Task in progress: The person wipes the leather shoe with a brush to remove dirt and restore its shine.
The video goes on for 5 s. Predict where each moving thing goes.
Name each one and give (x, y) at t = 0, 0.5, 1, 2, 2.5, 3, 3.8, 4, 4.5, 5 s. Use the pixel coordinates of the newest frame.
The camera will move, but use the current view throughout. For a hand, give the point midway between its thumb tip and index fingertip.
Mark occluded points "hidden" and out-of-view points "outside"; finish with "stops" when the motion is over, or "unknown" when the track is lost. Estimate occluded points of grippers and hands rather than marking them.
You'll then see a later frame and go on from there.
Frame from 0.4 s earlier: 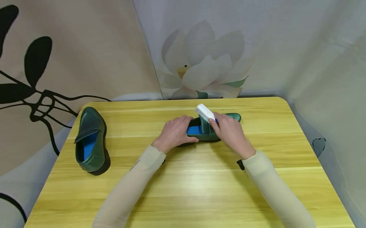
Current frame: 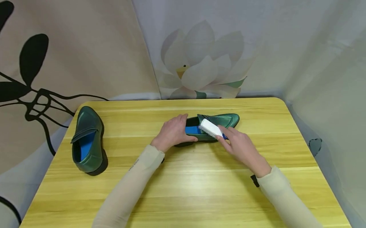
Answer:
white and blue shoe brush: (215, 131) (212, 122) (215, 127) (215, 129) (217, 137) (214, 117) (218, 128) (213, 118) (220, 134) (218, 128)
right hand: (213, 133) (211, 122) (213, 128) (213, 130) (217, 138) (212, 118) (220, 130) (213, 120) (222, 138) (219, 131)

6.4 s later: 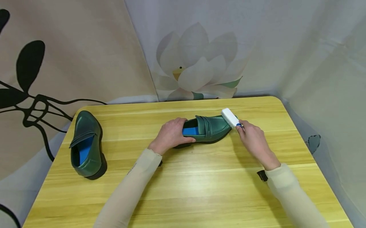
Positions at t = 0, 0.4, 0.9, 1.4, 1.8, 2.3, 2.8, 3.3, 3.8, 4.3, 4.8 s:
white and blue shoe brush: (233, 121) (221, 126) (232, 123) (227, 123) (233, 120) (239, 119) (224, 128) (241, 118) (221, 119) (238, 115) (223, 127)
right hand: (234, 124) (223, 129) (233, 126) (229, 126) (234, 124) (240, 124) (227, 131) (241, 122) (223, 121) (238, 119) (226, 129)

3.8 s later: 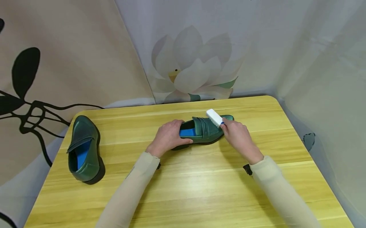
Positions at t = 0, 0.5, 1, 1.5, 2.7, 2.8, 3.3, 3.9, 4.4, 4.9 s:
green leather loafer: (200, 130) (200, 130) (200, 130) (200, 130) (201, 131) (201, 131) (201, 130) (201, 130) (199, 121) (201, 118)
white and blue shoe brush: (217, 120) (235, 115) (220, 128) (236, 122) (228, 126) (231, 124) (243, 118) (241, 118) (244, 117) (243, 116)
left hand: (185, 132) (185, 132) (185, 132) (185, 132) (185, 132) (185, 132) (183, 133) (185, 133) (183, 125) (184, 123)
right hand: (219, 122) (235, 119) (223, 129) (236, 126) (230, 130) (233, 128) (244, 121) stops

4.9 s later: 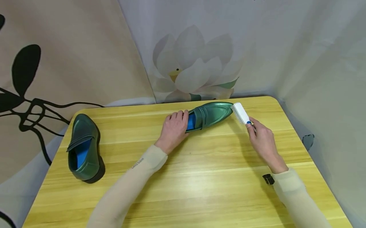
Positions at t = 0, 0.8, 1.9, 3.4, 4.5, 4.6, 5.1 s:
green leather loafer: (201, 118) (201, 123) (200, 125) (205, 128) (205, 131) stops
white and blue shoe brush: (244, 117) (243, 118) (236, 117) (245, 120) (252, 126) (252, 125) (239, 122)
left hand: (184, 122) (182, 123) (180, 126) (182, 130) (181, 135) stops
right hand: (245, 121) (244, 122) (236, 121) (246, 123) (252, 129) (252, 129) (240, 126)

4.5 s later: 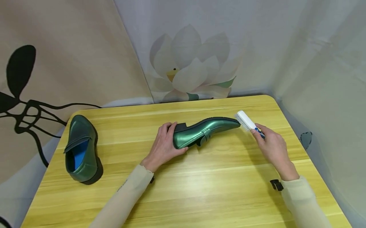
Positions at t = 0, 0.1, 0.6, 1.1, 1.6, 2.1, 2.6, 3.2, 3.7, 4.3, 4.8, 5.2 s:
white and blue shoe brush: (249, 124) (249, 124) (237, 121) (246, 122) (231, 123) (232, 124) (226, 126) (202, 139) (201, 140) (196, 137) (201, 131) (217, 127)
right hand: (249, 127) (250, 127) (237, 125) (246, 126) (231, 127) (233, 128) (227, 130) (205, 141) (204, 142) (199, 139) (203, 134) (219, 131)

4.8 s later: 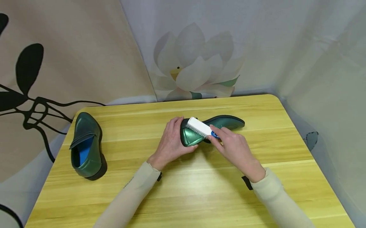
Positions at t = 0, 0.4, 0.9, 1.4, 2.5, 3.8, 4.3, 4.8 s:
white and blue shoe brush: (204, 129) (220, 126) (220, 129) (229, 125) (206, 124) (218, 123) (241, 121) (257, 116)
right hand: (206, 133) (221, 130) (222, 133) (231, 129) (209, 126) (221, 123) (244, 124) (258, 121)

